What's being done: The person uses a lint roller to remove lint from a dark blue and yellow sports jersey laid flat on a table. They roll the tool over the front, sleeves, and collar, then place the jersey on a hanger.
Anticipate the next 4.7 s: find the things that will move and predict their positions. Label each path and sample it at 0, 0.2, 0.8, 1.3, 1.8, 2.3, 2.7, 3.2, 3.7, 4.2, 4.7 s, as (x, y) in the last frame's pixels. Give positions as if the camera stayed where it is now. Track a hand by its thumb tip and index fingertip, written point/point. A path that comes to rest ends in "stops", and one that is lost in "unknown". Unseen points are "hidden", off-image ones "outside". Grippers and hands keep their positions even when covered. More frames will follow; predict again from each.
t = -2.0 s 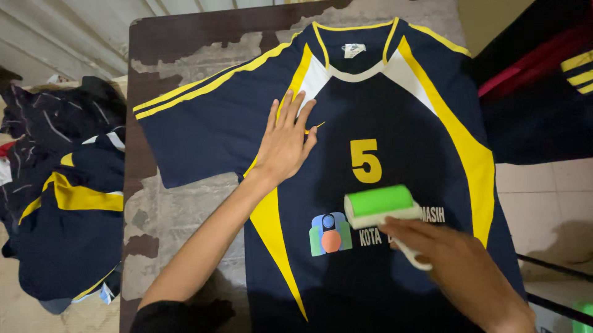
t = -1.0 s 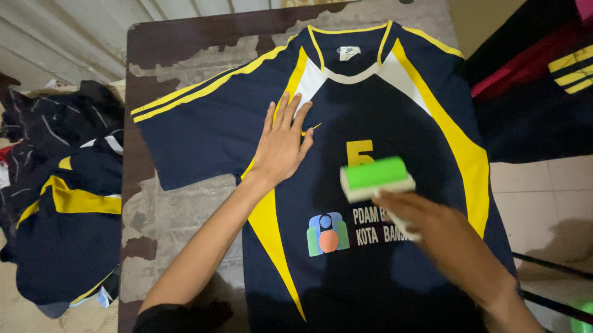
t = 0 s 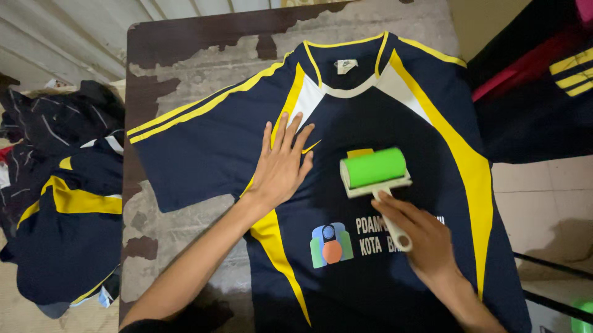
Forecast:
green and white lint roller: (376, 178) (375, 173) (347, 58) (382, 122) (407, 137) (444, 135) (391, 153) (369, 107) (356, 106) (364, 94) (347, 100)
navy and yellow number 5 jersey: (364, 185) (364, 185) (364, 185) (375, 231) (384, 247) (399, 251) (397, 245) stops
left hand: (310, 154)/(309, 125) (312, 152)/(308, 121) (314, 150)/(310, 120) (340, 188)/(344, 156) (338, 188)/(343, 158) (371, 165)/(375, 134) (325, 168)/(326, 135) (303, 176)/(304, 144) (272, 183)/(272, 151) (260, 184)/(261, 151) (228, 175)/(227, 148)
right hand: (390, 219)/(377, 198) (406, 222)/(377, 191) (359, 100)/(344, 80) (379, 164)/(377, 145) (413, 163)/(419, 151) (445, 161)/(453, 158) (406, 169)/(412, 165) (383, 117)/(388, 114) (373, 112)/(377, 108) (394, 70)/(386, 71) (374, 73)/(372, 75)

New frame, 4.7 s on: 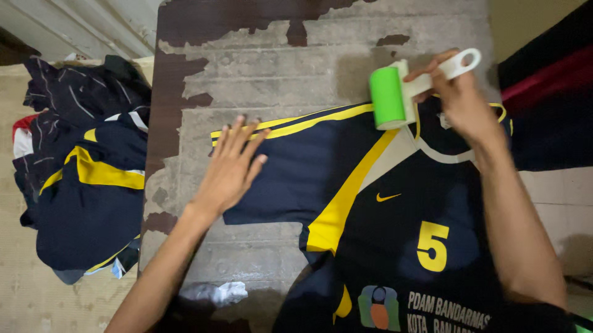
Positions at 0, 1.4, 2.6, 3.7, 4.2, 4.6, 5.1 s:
green and white lint roller: (399, 93) (318, 103) (381, 100) (339, 147) (317, 172) (348, 185) (255, 190)
left hand: (264, 158)/(266, 129) (228, 136)/(228, 118) (279, 176)/(284, 143) (275, 170)/(277, 138) (264, 178)/(263, 143) (251, 173)/(252, 140) (227, 148)/(234, 129)
right hand: (437, 68)/(433, 69) (345, 84)/(341, 86) (402, 73)/(394, 69) (354, 127)/(347, 121) (330, 153)/(322, 155) (364, 180)/(364, 168) (269, 203)/(275, 184)

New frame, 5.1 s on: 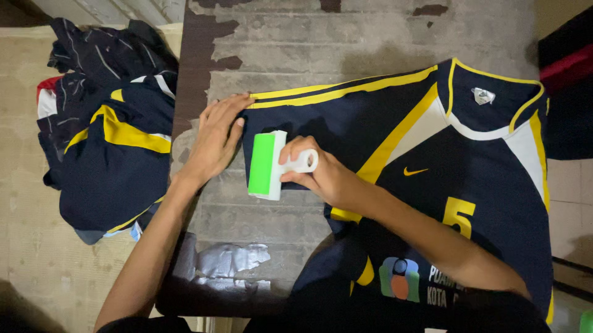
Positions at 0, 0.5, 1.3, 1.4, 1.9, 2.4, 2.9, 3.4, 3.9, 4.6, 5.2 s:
green and white lint roller: (272, 165) (290, 170) (287, 178) (281, 157) (280, 189) (256, 109) (287, 200) (280, 116) (281, 99) (362, 150) (370, 86)
left hand: (243, 122)/(251, 101) (253, 133)/(253, 105) (240, 125)/(242, 98) (236, 124)/(239, 98) (226, 123)/(234, 98) (210, 113)/(213, 88) (248, 132)/(244, 98) (247, 136)/(238, 93) (246, 134)/(233, 89) (273, 137)/(282, 109) (270, 147)/(266, 112)
right hand: (287, 179)/(294, 159) (301, 184)/(309, 165) (311, 219)/(280, 203) (306, 198)/(277, 182) (311, 234)/(277, 222) (272, 146)/(249, 133) (319, 245)/(284, 230) (296, 151)/(275, 138) (295, 135)/(277, 120) (387, 165)/(383, 154) (421, 69)/(418, 58)

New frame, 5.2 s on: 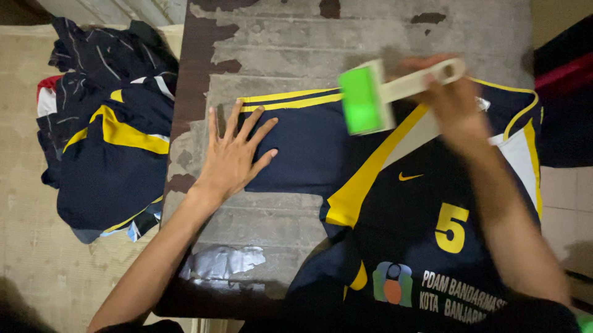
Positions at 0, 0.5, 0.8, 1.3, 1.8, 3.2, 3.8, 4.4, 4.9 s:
green and white lint roller: (375, 95) (354, 105) (325, 108) (366, 129) (370, 135) (552, 217) (574, 214) (551, 201) (551, 201)
navy and yellow number 5 jersey: (440, 227) (440, 227) (440, 227) (440, 227) (440, 227) (381, 237) (394, 230) (351, 231) (348, 242)
left hand: (275, 152)/(273, 118) (285, 154)/(277, 113) (279, 152)/(269, 109) (274, 148)/(270, 112) (265, 148)/(271, 113) (322, 210)/(329, 174) (419, 146)/(442, 121) (358, 150)/(363, 118) (417, 131)/(446, 107)
right hand: (426, 80)/(424, 70) (400, 79)/(397, 73) (363, 83)/(357, 80) (418, 106)/(418, 104) (418, 110)/(417, 105) (527, 198)/(517, 191) (465, 233)/(462, 210) (542, 180)/(538, 156) (533, 179)/(539, 170)

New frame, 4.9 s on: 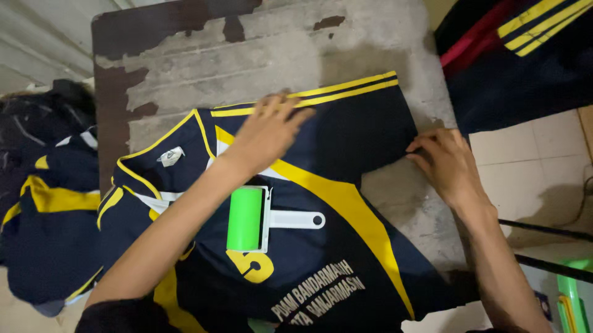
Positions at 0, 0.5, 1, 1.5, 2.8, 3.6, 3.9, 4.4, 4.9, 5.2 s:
green and white lint roller: (259, 219) (259, 219) (259, 219) (259, 219) (461, 119) (467, 124) (448, 68) (401, 73) (258, 77) (255, 80)
left hand: (293, 135)/(310, 108) (383, 90)/(398, 80) (391, 84)/(402, 65) (355, 90)/(371, 75) (362, 203)/(376, 179) (363, 204)/(377, 169) (365, 209)/(383, 180) (276, 135)/(277, 107) (229, 122)/(223, 94) (229, 121)/(220, 91)
right hand: (410, 158)/(413, 148) (409, 154)/(418, 140) (416, 156)/(425, 154) (353, 219)/(349, 195) (438, 160)/(439, 149) (451, 170)/(448, 157) (420, 111)/(419, 97) (422, 86)/(436, 67) (294, 63)/(290, 59) (288, 76)/(289, 73)

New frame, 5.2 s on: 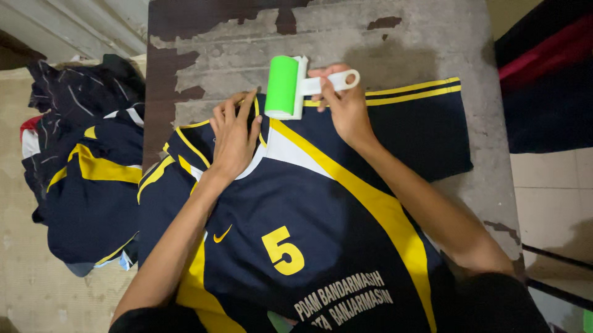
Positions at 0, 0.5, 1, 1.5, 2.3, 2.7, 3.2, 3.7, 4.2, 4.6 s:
green and white lint roller: (294, 87) (376, 93) (474, 96) (317, 94) (335, 113) (389, 149) (412, 155) (455, 144) (378, 118) (426, 85)
left hand: (260, 121)/(255, 91) (312, 136)/(320, 106) (318, 142)/(326, 115) (268, 130)/(259, 99) (285, 126)/(294, 96) (331, 147)/(348, 118) (355, 163)/(361, 128) (355, 160)/(359, 122) (316, 136)/(319, 103) (315, 133)/(317, 99)
right hand: (324, 80)/(324, 76) (415, 85)/(414, 79) (519, 84)/(523, 82) (344, 95)/(354, 90) (354, 124)/(369, 122) (413, 160)/(427, 158) (442, 153)/(454, 152) (480, 145)/(486, 143) (397, 98)/(399, 87) (441, 69)/(450, 60)

